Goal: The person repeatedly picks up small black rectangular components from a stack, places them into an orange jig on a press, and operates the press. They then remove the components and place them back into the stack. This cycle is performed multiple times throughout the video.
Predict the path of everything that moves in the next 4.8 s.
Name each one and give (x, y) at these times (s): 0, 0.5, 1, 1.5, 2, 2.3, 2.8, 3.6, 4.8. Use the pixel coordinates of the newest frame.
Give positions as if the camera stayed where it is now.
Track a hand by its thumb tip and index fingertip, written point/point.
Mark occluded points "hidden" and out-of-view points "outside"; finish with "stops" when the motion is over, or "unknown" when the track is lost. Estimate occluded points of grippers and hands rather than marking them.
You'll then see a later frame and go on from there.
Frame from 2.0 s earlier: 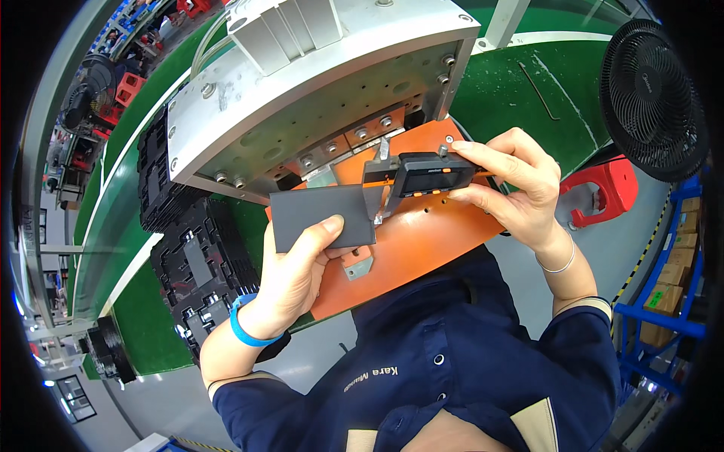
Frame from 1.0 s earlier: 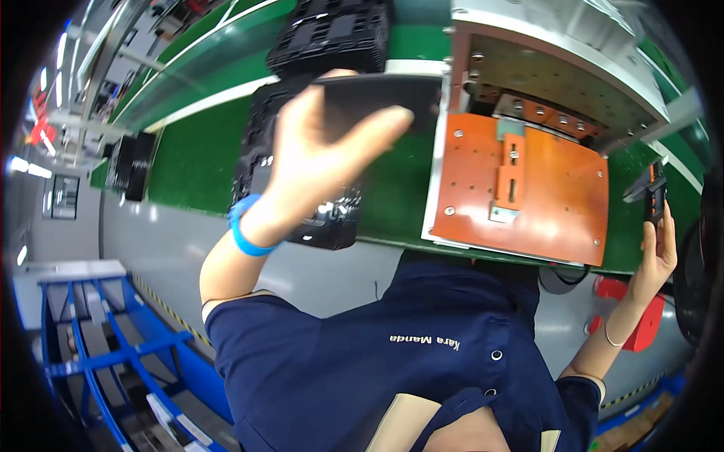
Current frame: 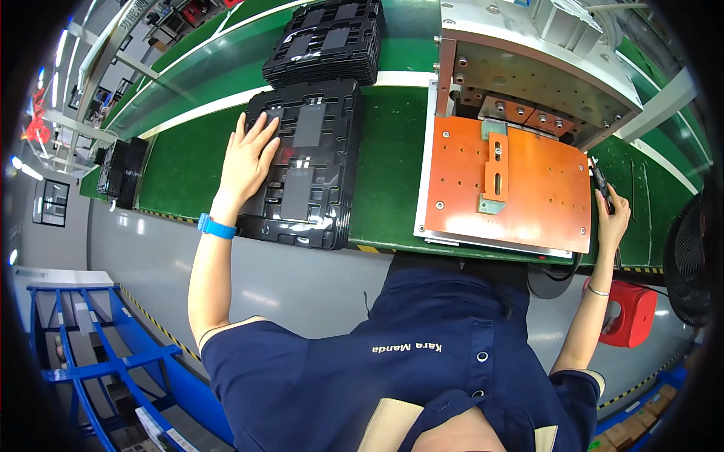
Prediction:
flat black battery cell: (309, 125) (308, 126) (351, 116) (539, 189) (520, 204) (522, 199) (521, 198) (521, 199) (522, 189)
left hand: (276, 141)/(272, 117) (324, 108)/(291, 119) (346, 108)/(331, 128) (502, 199)/(507, 166) (476, 285)/(515, 230) (477, 285)/(515, 231) (480, 282)/(515, 230) (480, 280)/(515, 228) (479, 286)/(512, 225)
right hand: (600, 193)/(609, 185) (598, 192)/(609, 184) (629, 207)/(625, 194) (551, 169)/(551, 192) (533, 187)/(530, 171) (531, 181)/(531, 159) (536, 183)/(534, 163) (539, 189)/(537, 164) (523, 247)/(533, 206)

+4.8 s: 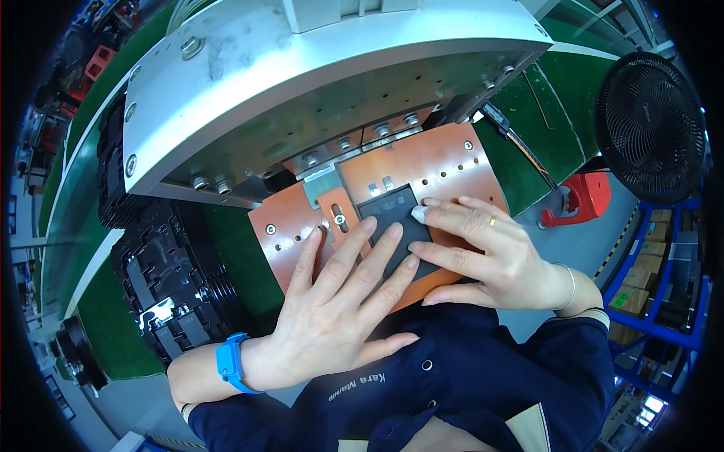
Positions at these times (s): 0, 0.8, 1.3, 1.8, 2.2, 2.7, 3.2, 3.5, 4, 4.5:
flat black battery cell: (398, 232) (377, 191) (376, 189) (374, 190) (388, 193) (383, 195) (391, 207) stops
black L-shaped hex key: (539, 103) (539, 103) (541, 99) (544, 94) (546, 91) (540, 103) (517, 308) (453, 346) (368, 209) (363, 244)
left hand: (406, 340)/(408, 266) (404, 326)/(398, 240) (404, 325)/(398, 244) (394, 321)/(389, 243) (390, 313)/(385, 238) (387, 306)/(391, 231) (377, 342)/(401, 328) (334, 290)/(350, 275) (325, 233)/(329, 202) (362, 281)/(329, 187)
right hand: (433, 286)/(423, 242) (409, 246)/(404, 210) (409, 247)/(405, 212) (405, 251)/(400, 209) (546, 107)/(548, 101) (552, 124)/(556, 124) (560, 288)/(570, 282) (479, 332)/(481, 298) (446, 164)/(405, 161) (373, 168)/(361, 156)

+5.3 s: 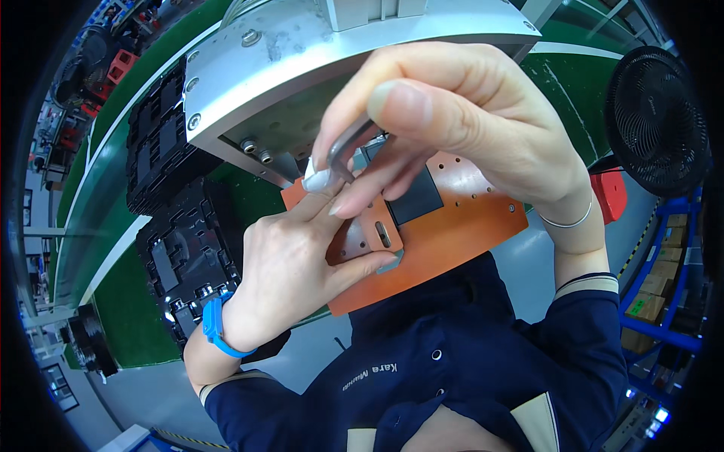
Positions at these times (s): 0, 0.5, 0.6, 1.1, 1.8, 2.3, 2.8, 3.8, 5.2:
black L-shaped hex key: (345, 147) (328, 136) (293, 89) (318, 131) (314, 139) (295, 162) (322, 149) (400, 155) hidden
left hand: (383, 261)/(352, 188) (379, 264)/(348, 200) (377, 262)/(347, 208) (382, 255)/(351, 210) (378, 255)/(350, 208) (380, 255)/(354, 203) (379, 257)/(353, 199) (371, 260)/(346, 185) (381, 294)/(350, 189)
right hand: (398, 60)/(331, 144) (298, 74)/(293, 155) (276, 149)/(277, 119) (320, 169)/(261, 138) (320, 180)/(306, 169) (320, 159)/(290, 167) (316, 191)/(311, 127) (519, 85)/(460, 54) (437, 235)/(422, 200)

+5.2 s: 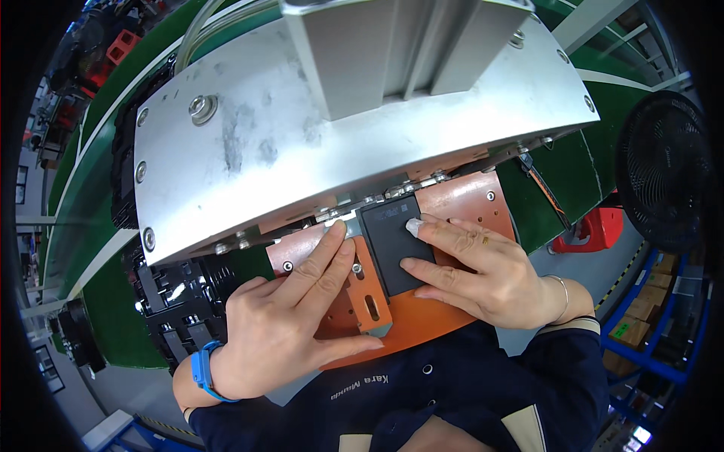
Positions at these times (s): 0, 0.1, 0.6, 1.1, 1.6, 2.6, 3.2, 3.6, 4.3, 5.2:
right hand: (429, 296)/(417, 262) (431, 294)/(418, 263) (431, 293)/(418, 262) (428, 294)/(417, 261) (427, 295)/(417, 259) (427, 294)/(419, 261) (426, 292)/(418, 260) (426, 288)/(419, 256) (423, 288)/(419, 257) (572, 135)/(562, 112)

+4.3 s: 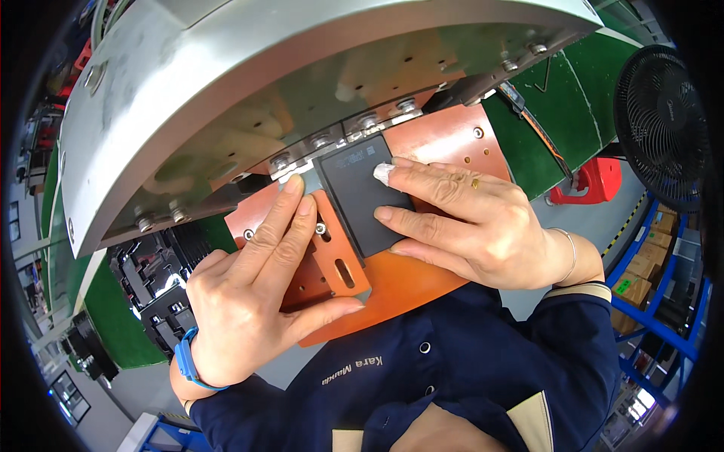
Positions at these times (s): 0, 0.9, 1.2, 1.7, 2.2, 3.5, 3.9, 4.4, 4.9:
black L-shaped hex key: (545, 77) hidden hidden (691, 219) (690, 314) (412, 266) (415, 255) hidden (420, 239)
left hand: (346, 308)/(296, 203) (352, 314)/(303, 209) (351, 311)/(303, 207) (349, 301)/(303, 210) (349, 295)/(306, 205) (353, 314)/(303, 210) (353, 313)/(305, 209) (349, 301)/(304, 207) (350, 293)/(307, 208)
right hand: (407, 248)/(398, 211) (565, 77)/(553, 53) (560, 84)/(549, 70) unknown

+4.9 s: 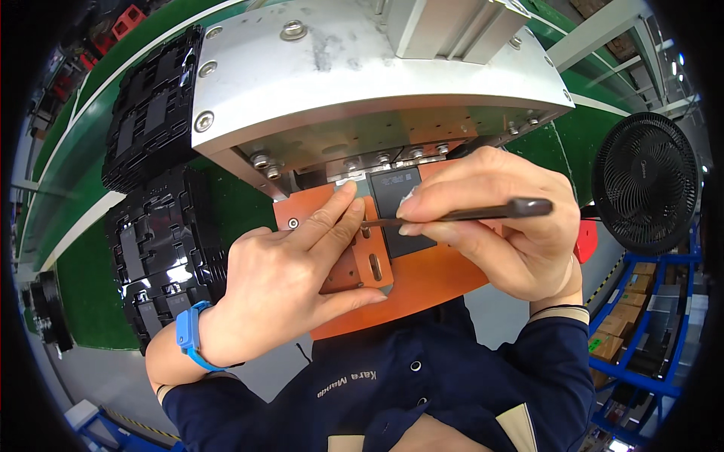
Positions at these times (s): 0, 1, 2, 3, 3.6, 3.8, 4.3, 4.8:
black L-shaped hex key: (464, 215) (432, 191) (430, 215) (463, 254) (448, 281) (415, 286) (376, 273) (332, 257)
left hand: (365, 294)/(347, 212) (366, 294)/(347, 212) (371, 293)/(329, 243) (372, 299)/(336, 242) (372, 291)/(346, 208) (371, 288)/(346, 208) (369, 290)/(343, 252) (375, 284)/(352, 264)
right hand: (429, 225)/(414, 212) (391, 232)/(380, 205) (382, 239)/(358, 220) (520, 310)/(384, 255) (475, 350)/(445, 256) (425, 359)/(418, 291) (332, 266)/(286, 265) (363, 285)/(333, 294)

